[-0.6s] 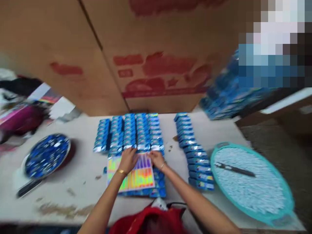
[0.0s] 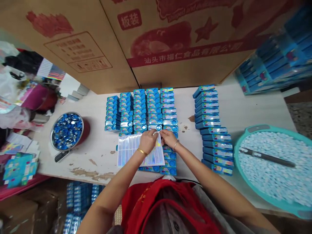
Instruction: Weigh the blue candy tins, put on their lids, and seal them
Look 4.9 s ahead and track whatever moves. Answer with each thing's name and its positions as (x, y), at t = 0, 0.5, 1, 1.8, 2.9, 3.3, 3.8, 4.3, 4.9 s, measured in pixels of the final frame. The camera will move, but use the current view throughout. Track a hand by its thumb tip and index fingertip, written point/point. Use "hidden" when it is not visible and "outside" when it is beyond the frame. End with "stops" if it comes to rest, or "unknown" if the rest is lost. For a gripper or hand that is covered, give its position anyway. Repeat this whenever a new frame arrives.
holographic sticker sheet: (140, 150) (139, 148) (139, 148) (139, 148) (144, 155) stops
holographic seal sticker: hidden (165, 130) (176, 121) (171, 121) stops
holographic seal sticker: hidden hidden hidden hidden hidden (156, 145) (176, 130) (174, 127) (172, 128)
left hand: (157, 137)/(158, 137) (161, 127)/(155, 130) (172, 120)/(171, 122) (170, 120)/(165, 115) (153, 142)/(155, 139) (154, 143)/(151, 145) (170, 128)/(168, 130) (170, 126)/(165, 122) (147, 133)/(148, 131)
right hand: (158, 132)/(160, 137) (178, 127)/(168, 130) (183, 120)/(182, 125) (181, 127)/(177, 121) (158, 138)/(158, 129) (166, 135)/(162, 131) (183, 130)/(182, 134) (181, 127)/(180, 126) (160, 143)/(157, 136)

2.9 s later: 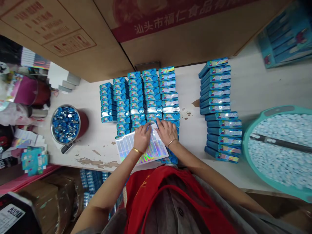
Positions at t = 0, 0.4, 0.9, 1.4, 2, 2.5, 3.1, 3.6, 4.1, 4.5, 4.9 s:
holographic seal sticker: hidden (153, 137) (174, 119) (173, 116) stops
holographic seal sticker: hidden hidden hidden hidden hidden hidden (166, 132) (176, 121) (173, 122) stops
left hand: (150, 132)/(153, 129) (151, 136)/(147, 138) (168, 117)/(167, 119) (169, 114)/(163, 110) (143, 124)/(145, 121) (144, 134)/(148, 131) (161, 130)/(157, 133) (169, 122)/(168, 123) (168, 122)/(161, 116) (165, 122)/(162, 116) (138, 131)/(139, 126)
right hand: (156, 129)/(155, 118) (164, 126)/(160, 121) (183, 118)/(182, 123) (181, 115)/(180, 114) (158, 134)/(154, 126) (151, 137)/(150, 130) (174, 133)/(174, 136) (184, 121)/(184, 125) (182, 129)/(176, 121) (183, 128)/(180, 120) (150, 137)/(147, 129)

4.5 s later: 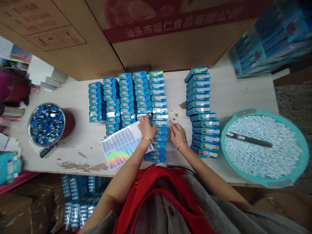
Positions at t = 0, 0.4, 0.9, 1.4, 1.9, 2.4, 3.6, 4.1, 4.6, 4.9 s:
holographic seal sticker: hidden hidden hidden hidden (140, 138) (164, 132) (162, 128) stops
left hand: (154, 122)/(151, 117) (128, 131)/(129, 126) (128, 133)/(130, 128) (128, 134)/(131, 129) (137, 139)/(133, 140) (158, 130)/(158, 132) (160, 120)/(162, 120) (163, 121)/(162, 122) stops
right hand: (171, 128)/(168, 121) (140, 137)/(137, 129) (140, 138)/(138, 129) (140, 138)/(138, 130) (153, 135)/(149, 130) (171, 132)/(170, 136) (167, 120)/(167, 113) stops

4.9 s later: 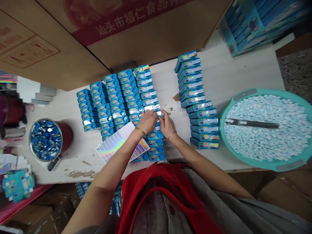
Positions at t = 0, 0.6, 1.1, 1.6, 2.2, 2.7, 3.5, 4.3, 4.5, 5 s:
holographic sticker sheet: (122, 145) (122, 145) (122, 145) (122, 145) (122, 145) (122, 145) (122, 145) (122, 145) (122, 145) (123, 153)
left hand: (158, 119)/(157, 120) (154, 121)/(155, 120) (155, 120)/(155, 120) (158, 119)/(157, 120) (157, 119)/(156, 116) (152, 120)/(152, 122) (150, 121)/(142, 117) (150, 122)/(141, 117) (143, 125)/(138, 122) (111, 148)/(109, 141)
right hand: (161, 118)/(160, 111) (160, 118)/(160, 110) (160, 118)/(160, 110) (160, 118)/(160, 110) (160, 118)/(160, 110) (161, 118)/(160, 110) (161, 118)/(162, 110) (159, 120)/(163, 109) (164, 120)/(166, 112) (122, 147)/(117, 140)

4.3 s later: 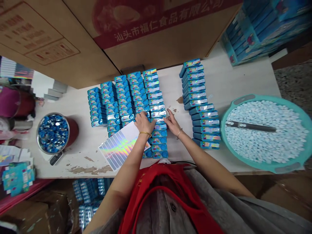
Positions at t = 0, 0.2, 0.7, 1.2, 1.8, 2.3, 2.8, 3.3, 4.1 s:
holographic sticker sheet: (123, 146) (123, 146) (130, 146) (130, 146) (129, 147) (127, 148) (124, 149) stops
holographic seal sticker: hidden hidden hidden hidden hidden hidden (125, 150) (161, 137) (161, 135)
left hand: (155, 120)/(147, 115) (149, 122)/(143, 119) (116, 142)/(114, 136) (121, 137)/(124, 134) (121, 139)/(124, 136) (121, 138)/(124, 138) (121, 152)/(119, 154) (155, 137)/(153, 140) (156, 134)/(150, 130)
right hand: (164, 118)/(167, 109) (168, 118)/(170, 112) (127, 142)/(123, 135) (127, 140)/(125, 129) (127, 140)/(125, 129) (127, 140)/(125, 129) (135, 140)/(134, 134) (167, 137)/(169, 141) (171, 138)/(165, 132)

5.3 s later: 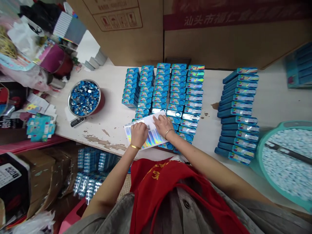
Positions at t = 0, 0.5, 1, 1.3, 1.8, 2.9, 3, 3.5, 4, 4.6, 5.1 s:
holographic seal sticker: hidden (177, 137) (191, 135) (189, 135) (186, 136) stops
holographic seal sticker: hidden hidden hidden hidden hidden (160, 142) (172, 145) (190, 144) (187, 142) (185, 144) (185, 144)
left hand: (147, 128)/(147, 129) (173, 135)/(168, 137) (185, 133)/(183, 135) (182, 133)/(179, 128) (159, 123)/(160, 122) (157, 139)/(153, 140) (168, 142)/(164, 142) (182, 141)/(182, 142) (182, 140)/(177, 133) (132, 122)/(135, 119) (135, 128)/(135, 129)
right hand: (154, 122)/(153, 116) (184, 138)/(183, 142) (199, 136)/(198, 140) (197, 136)/(194, 136) (187, 133)/(185, 124) (169, 140)/(166, 144) (179, 147)/(178, 151) (197, 145)/(195, 149) (195, 146)/(190, 142) (150, 129)/(148, 122) (147, 128)/(146, 122)

